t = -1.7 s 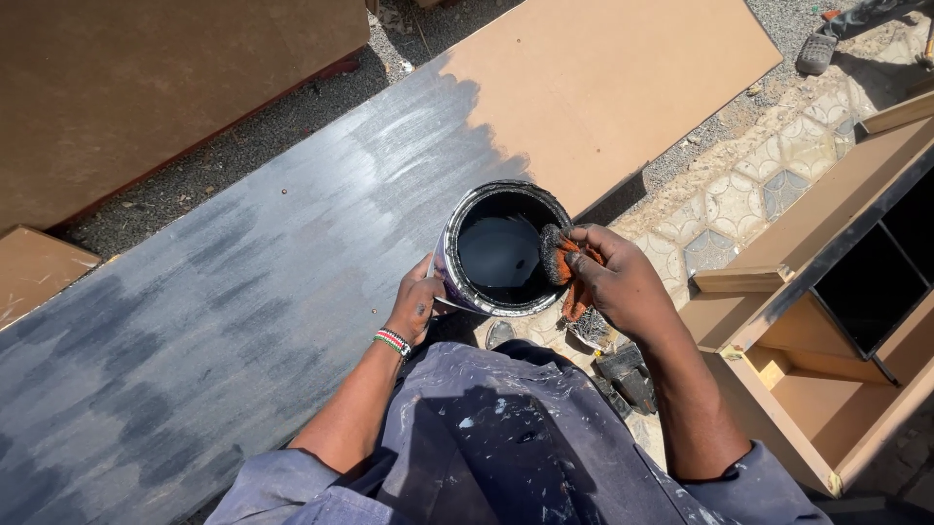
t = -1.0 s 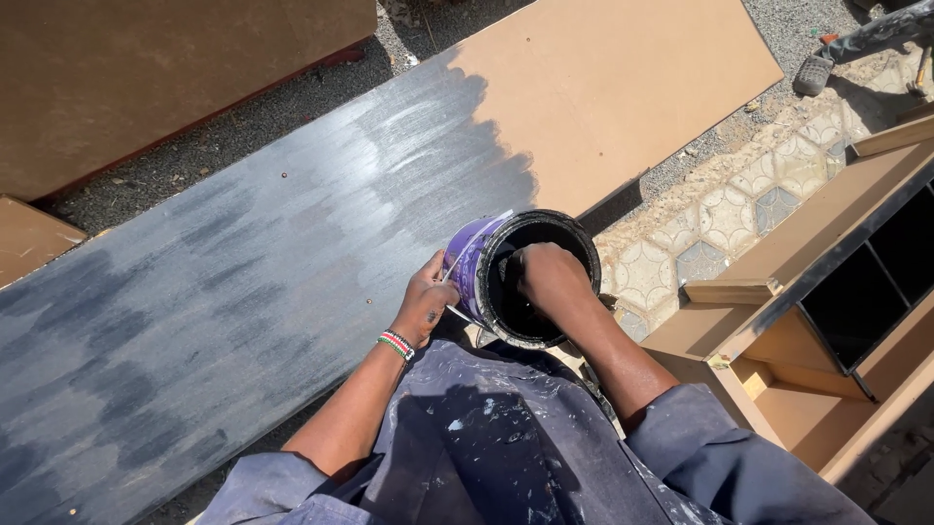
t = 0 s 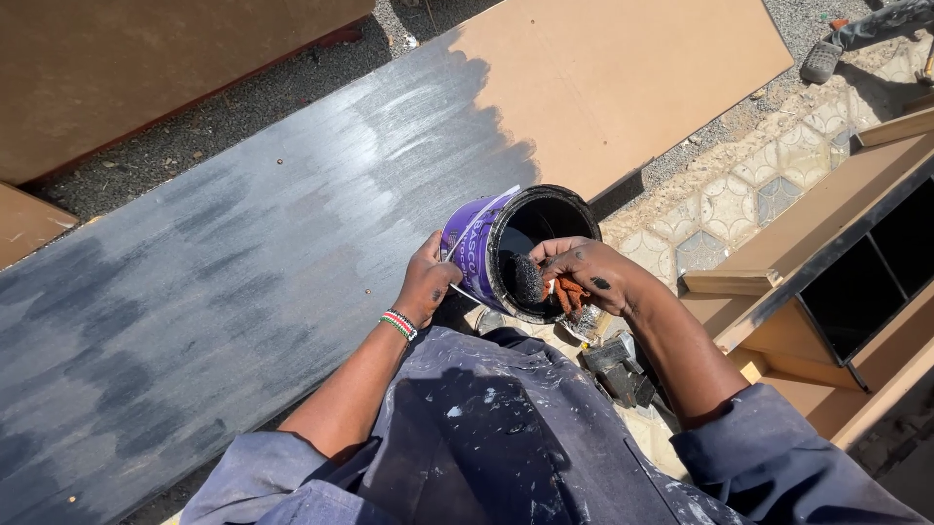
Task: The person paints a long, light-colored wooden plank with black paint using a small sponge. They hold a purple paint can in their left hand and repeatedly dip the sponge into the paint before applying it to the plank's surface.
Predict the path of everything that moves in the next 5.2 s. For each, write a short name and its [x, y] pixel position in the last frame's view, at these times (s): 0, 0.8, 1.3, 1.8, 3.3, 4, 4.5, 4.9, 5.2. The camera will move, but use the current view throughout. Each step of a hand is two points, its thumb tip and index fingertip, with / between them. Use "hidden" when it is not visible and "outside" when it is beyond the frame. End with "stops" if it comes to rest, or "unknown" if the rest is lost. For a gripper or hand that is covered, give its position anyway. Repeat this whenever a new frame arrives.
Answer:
purple paint can: [521, 252] [518, 246] [513, 240] [505, 235] [364, 280] stops
paint-soaked orange sponge: [537, 283] [525, 263] [563, 265] [519, 252] [404, 260] [395, 264] [376, 279] [399, 266] [410, 259]
left hand: [447, 277]/[446, 233] [457, 271]/[462, 234] [445, 271]/[445, 240] [441, 279]/[436, 248] [343, 267]/[343, 252] [311, 260]/[315, 255] [255, 311]/[278, 306] [252, 278]/[221, 267] [252, 285]/[265, 278]
right hand: [545, 272]/[533, 261] [531, 255]/[529, 259] [565, 248]/[553, 253] [524, 243]/[516, 243] [404, 245]/[399, 242] [397, 250]/[390, 247] [369, 269]/[365, 263] [398, 256]/[392, 251] [413, 248]/[405, 241]

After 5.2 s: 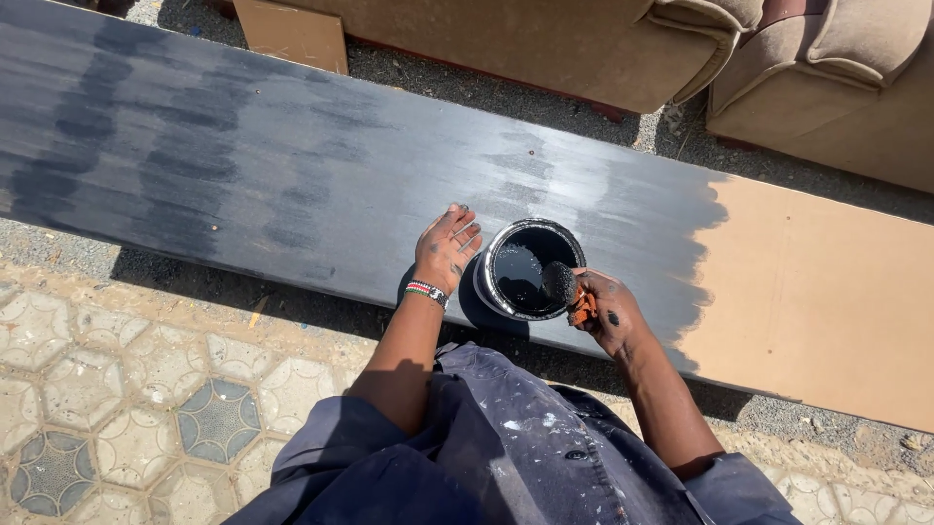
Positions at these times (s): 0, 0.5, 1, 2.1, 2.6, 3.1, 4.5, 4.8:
purple paint can: [530, 271] [530, 271] [530, 271] [529, 283] [548, 267] [546, 275] [549, 275] [558, 273]
paint-soaked orange sponge: [566, 289] [552, 283] [546, 275] [560, 283] [623, 283] [622, 292] [623, 300] [638, 304]
left hand: [456, 206]/[463, 209] [472, 217]/[467, 194] [478, 236]/[453, 201] [474, 286]/[473, 274] [501, 265]/[496, 246] [496, 289]/[488, 267] [496, 281]/[503, 274] [503, 272]/[500, 263]
right hand: [580, 283]/[572, 274] [561, 274]/[553, 269] [557, 268]/[551, 261] [573, 283]/[565, 288] [624, 286]/[632, 290] [628, 293]/[622, 293] [627, 299]/[622, 285] [642, 303]/[638, 291]

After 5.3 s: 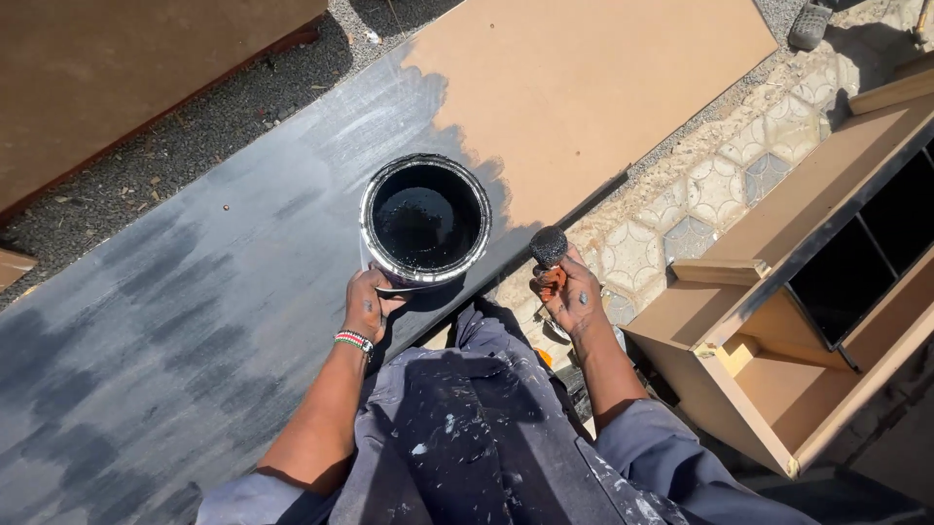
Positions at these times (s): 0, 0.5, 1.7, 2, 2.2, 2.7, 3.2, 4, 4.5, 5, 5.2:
purple paint can: [425, 223] [460, 159] [484, 125] [476, 129] [467, 130] [459, 142] [471, 154] [535, 205] [517, 207] [508, 210] [508, 210]
paint-soaked orange sponge: [549, 252] [558, 222] [510, 252] [621, 170] [573, 206] [595, 170] [576, 220] [527, 210] [551, 220] [551, 235] [548, 229]
left hand: [387, 284]/[386, 275] [454, 230]/[461, 225] [479, 195]/[486, 183] [474, 196]/[477, 181] [462, 189]/[467, 178] [451, 191]/[452, 181] [441, 215]/[434, 202] [475, 248]/[473, 213] [467, 246]/[465, 213] [464, 245]/[454, 213] [468, 244]/[457, 213]
right hand: [555, 258]/[556, 244] [558, 228]/[568, 216] [513, 258]/[513, 258] [627, 174]/[628, 170] [566, 211]/[573, 207] [598, 176]/[600, 171] [585, 217]/[595, 203] [544, 213]/[535, 214] [555, 203]/[544, 219] [554, 216]/[542, 214] [550, 209]/[544, 215]

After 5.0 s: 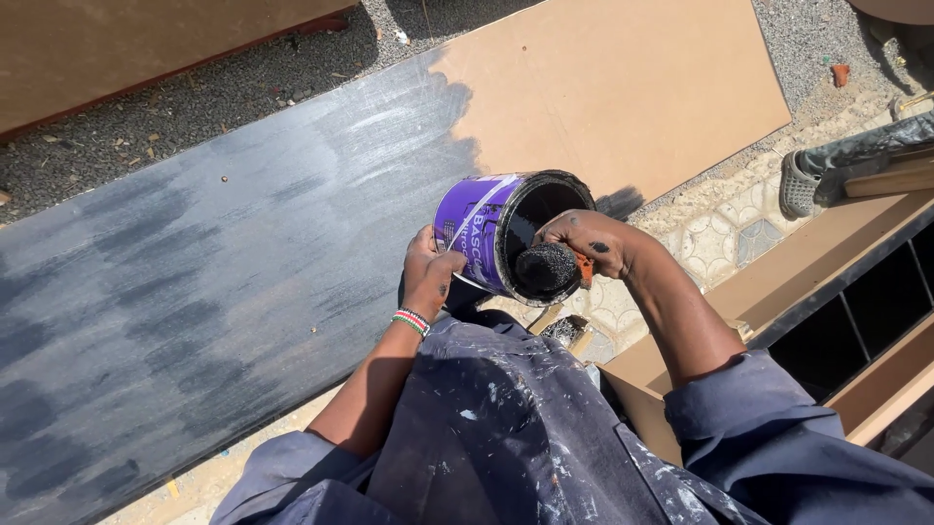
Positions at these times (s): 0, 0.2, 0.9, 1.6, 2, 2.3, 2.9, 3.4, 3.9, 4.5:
purple paint can: [514, 236] [513, 236] [514, 218] [465, 133] [491, 115] [491, 121] [486, 123] [468, 122] [459, 110] [455, 128]
paint-soaked orange sponge: [552, 268] [548, 261] [615, 240] [508, 234] [525, 234] [540, 228] [447, 266] [469, 240] [467, 224] [471, 246]
left hand: [463, 264]/[458, 230] [468, 264]/[461, 230] [462, 260]/[459, 240] [434, 191]/[426, 183] [450, 177]/[439, 168] [445, 185]/[438, 178] [434, 185]/[430, 179] [438, 184]/[431, 179] [433, 179]/[426, 179] [419, 201]/[415, 196]
right hand: [558, 250]/[546, 246] [554, 241]/[546, 246] [613, 229]/[618, 238] [513, 242]/[516, 238] [524, 239]/[525, 241] [535, 240]/[536, 240] [448, 274]/[447, 275] [473, 249]/[467, 245] [472, 231]/[464, 228] [476, 238]/[480, 229]

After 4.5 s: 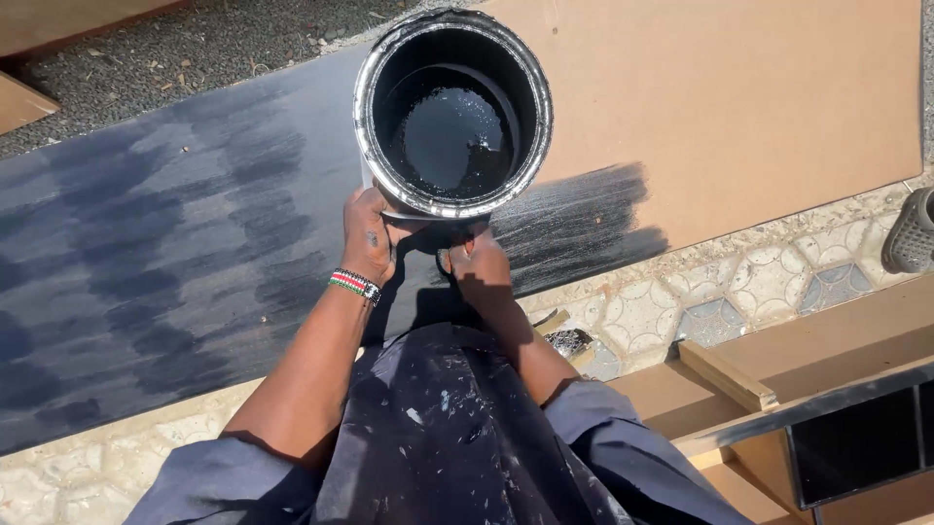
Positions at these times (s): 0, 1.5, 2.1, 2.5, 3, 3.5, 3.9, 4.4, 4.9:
purple paint can: [452, 117] [486, 229] [480, 236] [481, 232] [475, 176] [432, 103] [432, 77] [413, 72] [401, 67]
paint-soaked orange sponge: [452, 254] [500, 251] [531, 276] [543, 263] [610, 187] [504, 189] [445, 221] [484, 213] [464, 195]
left hand: [395, 198]/[396, 189] [415, 258]/[423, 212] [417, 266]/[416, 235] [419, 261]/[417, 232] [411, 230]/[409, 197] [396, 185]/[392, 165] [399, 162]/[398, 155] [389, 163]/[390, 164] [369, 160]/[373, 146]
right hand: [458, 247]/[469, 234] [507, 238]/[490, 237] [524, 252]/[511, 253] [515, 243]/[509, 246] [613, 198]/[593, 173] [506, 201]/[511, 191] [456, 233]/[455, 234] [487, 225]/[486, 230] [466, 208]/[466, 212]

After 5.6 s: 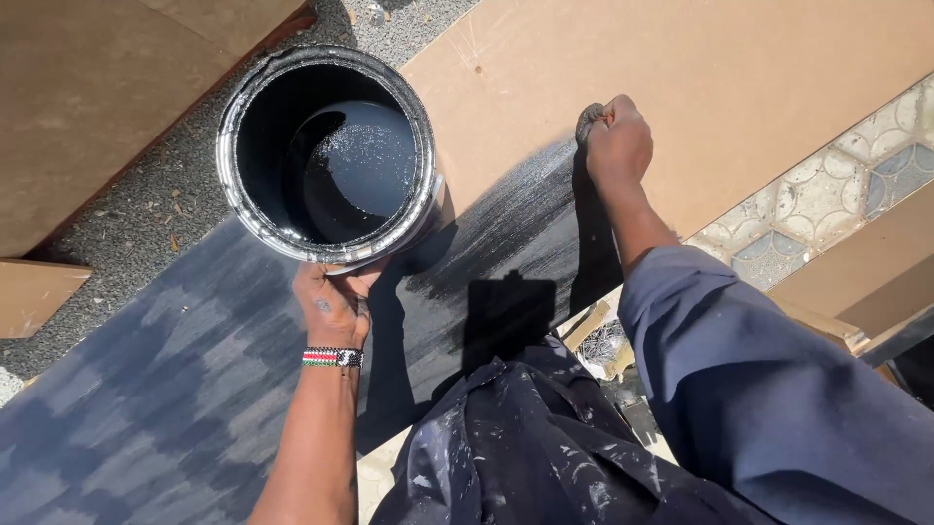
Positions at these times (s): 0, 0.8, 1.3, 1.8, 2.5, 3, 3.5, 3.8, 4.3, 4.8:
purple paint can: [331, 159] [364, 168] [382, 183] [430, 243] [408, 276] [418, 289] [423, 225] [351, 180] [324, 150] [303, 127]
paint-soaked orange sponge: [591, 125] [453, 283] [537, 211] [409, 282] [462, 298] [492, 273] [506, 223] [501, 188] [452, 216] [434, 233]
left hand: [344, 261]/[338, 240] [359, 256]/[364, 236] [343, 281]/[338, 243] [379, 321]/[364, 273] [369, 339]/[353, 286] [378, 341]/[368, 297] [377, 302]/[367, 270] [336, 273]/[330, 247] [329, 249]/[329, 241] [318, 232]/[320, 228]
right hand: [606, 126]/[605, 125] [456, 292]/[458, 290] [545, 211]/[541, 180] [437, 284]/[420, 273] [459, 281]/[444, 277] [473, 241]/[475, 252] [512, 222]/[472, 200] [506, 179]/[498, 170] [461, 221]/[459, 219] [439, 240]/[441, 243]

